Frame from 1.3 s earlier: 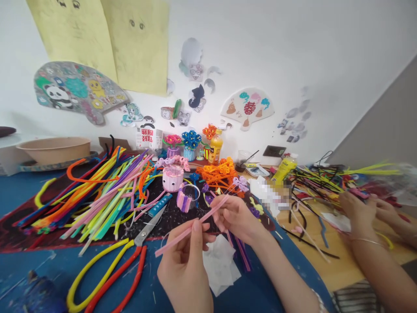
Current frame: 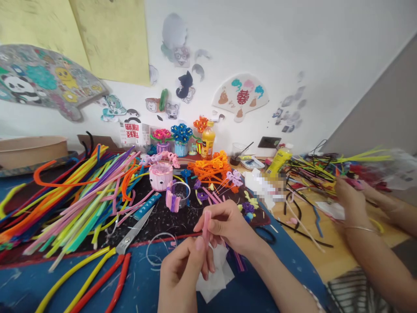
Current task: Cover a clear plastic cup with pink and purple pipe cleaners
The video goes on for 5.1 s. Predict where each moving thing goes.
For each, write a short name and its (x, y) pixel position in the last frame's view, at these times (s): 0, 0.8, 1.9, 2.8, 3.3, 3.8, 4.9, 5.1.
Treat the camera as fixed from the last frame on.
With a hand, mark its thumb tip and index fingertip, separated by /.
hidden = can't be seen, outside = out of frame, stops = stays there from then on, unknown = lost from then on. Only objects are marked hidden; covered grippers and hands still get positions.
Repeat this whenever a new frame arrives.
pink pipe cleaner strip: (206, 228) (205, 229) (202, 224) (203, 222) (201, 221) (200, 221) (195, 231) (200, 231)
left hand: (203, 238)/(205, 277) (198, 235)/(195, 241) (198, 239)/(194, 227) (187, 250)/(195, 226) (185, 249)/(194, 229) (183, 246)/(190, 229) (189, 237)/(191, 234) (191, 239)/(193, 231)
right hand: (206, 224)/(195, 231) (206, 214)/(204, 219) (203, 206)/(201, 214) (205, 207)/(205, 216) (206, 205)/(205, 212) (208, 205)/(207, 209) (194, 233)/(194, 240) (195, 238)/(199, 244)

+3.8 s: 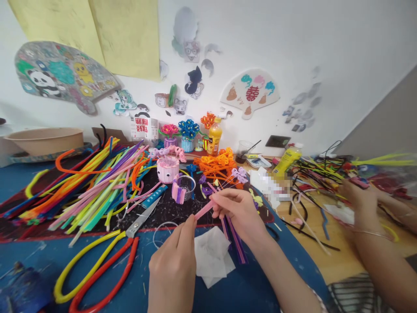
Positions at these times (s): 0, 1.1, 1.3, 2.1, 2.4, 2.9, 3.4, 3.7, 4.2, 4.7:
pink pipe cleaner strip: (204, 210) (199, 220) (204, 220) (204, 226) (200, 222) (195, 220) (199, 228) (199, 228) (200, 206) (207, 216)
left hand: (188, 232)/(195, 218) (193, 225)/(195, 223) (195, 226)/(197, 220) (194, 229)/(198, 225) (193, 226)/(194, 225) (190, 229)/(191, 224) (200, 231)/(199, 229) (199, 227)/(198, 229) (189, 220)/(186, 216) (203, 226)/(200, 217)
right hand: (212, 196)/(211, 200) (198, 222)/(197, 228) (199, 226)/(202, 232) (201, 228)/(207, 239) (200, 222)/(200, 231) (199, 222)/(199, 236) (201, 227)/(199, 239) (201, 227)/(197, 239) (202, 205)/(197, 212) (202, 210)/(207, 213)

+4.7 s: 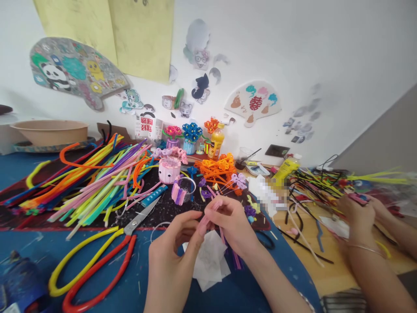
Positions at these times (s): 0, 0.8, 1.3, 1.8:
pink pipe cleaner strip: (208, 217) (195, 218) (193, 221) (190, 222)
left hand: (203, 227)/(200, 218) (190, 217)/(188, 218) (189, 215)/(189, 222) (183, 216)/(184, 226)
right hand: (203, 211)/(207, 215) (205, 221)/(204, 219) (211, 224)/(202, 219) (210, 222)/(202, 218)

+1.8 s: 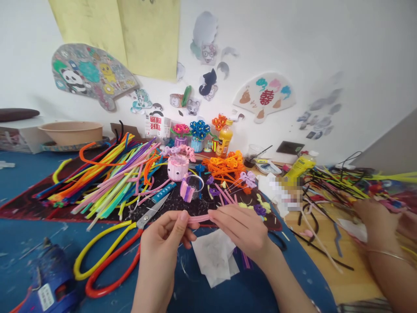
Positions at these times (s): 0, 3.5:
pink pipe cleaner strip: (199, 218) (168, 216)
blue hot glue gun: (52, 276) (123, 272)
left hand: (192, 213)/(192, 223) (119, 263)/outside
right hand: (218, 220)/(210, 215) (180, 223)/(184, 225)

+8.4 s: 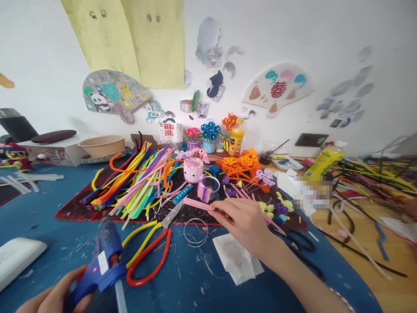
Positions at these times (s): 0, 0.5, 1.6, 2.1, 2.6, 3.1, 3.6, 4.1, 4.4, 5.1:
pink pipe cleaner strip: (198, 204) (225, 189) (232, 190) (233, 186) (226, 193) (223, 193) (223, 194) (223, 197) (227, 196) (227, 200)
clear plastic cup with pink and purple strips: (208, 190) (208, 190) (208, 193) (205, 190) (209, 181) (209, 183) (214, 187) (216, 189) (219, 193) (218, 200)
right hand: (212, 210)/(212, 212) (237, 193)/(236, 196) (244, 191)/(245, 193) (241, 189)/(246, 194) (237, 196)/(238, 200) (233, 196)/(235, 200) (228, 193)/(230, 198) (227, 194)/(227, 196) (229, 192)/(230, 185) (220, 195)/(222, 188)

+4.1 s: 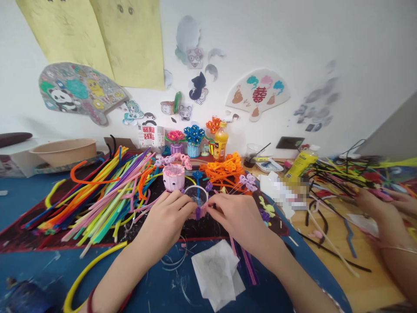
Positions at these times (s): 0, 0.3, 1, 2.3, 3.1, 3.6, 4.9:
pink pipe cleaner strip: (203, 210) (207, 210) (205, 216) (202, 219) (202, 219) (205, 220) (198, 221)
clear plastic cup with pink and purple strips: (196, 203) (198, 208) (195, 217) (192, 221) (192, 220) (195, 221) (194, 217)
left hand: (190, 212)/(195, 214) (190, 207)/(194, 214) (189, 208)/(189, 220) (187, 205)/(187, 220) (187, 205)/(188, 216) (190, 207)/(191, 218) (195, 211)/(199, 198)
right hand: (208, 207)/(208, 209) (209, 205)/(210, 198) (197, 213)/(201, 202) (196, 219)/(195, 203) (198, 219)/(195, 201) (200, 207)/(198, 203) (203, 214)/(202, 219)

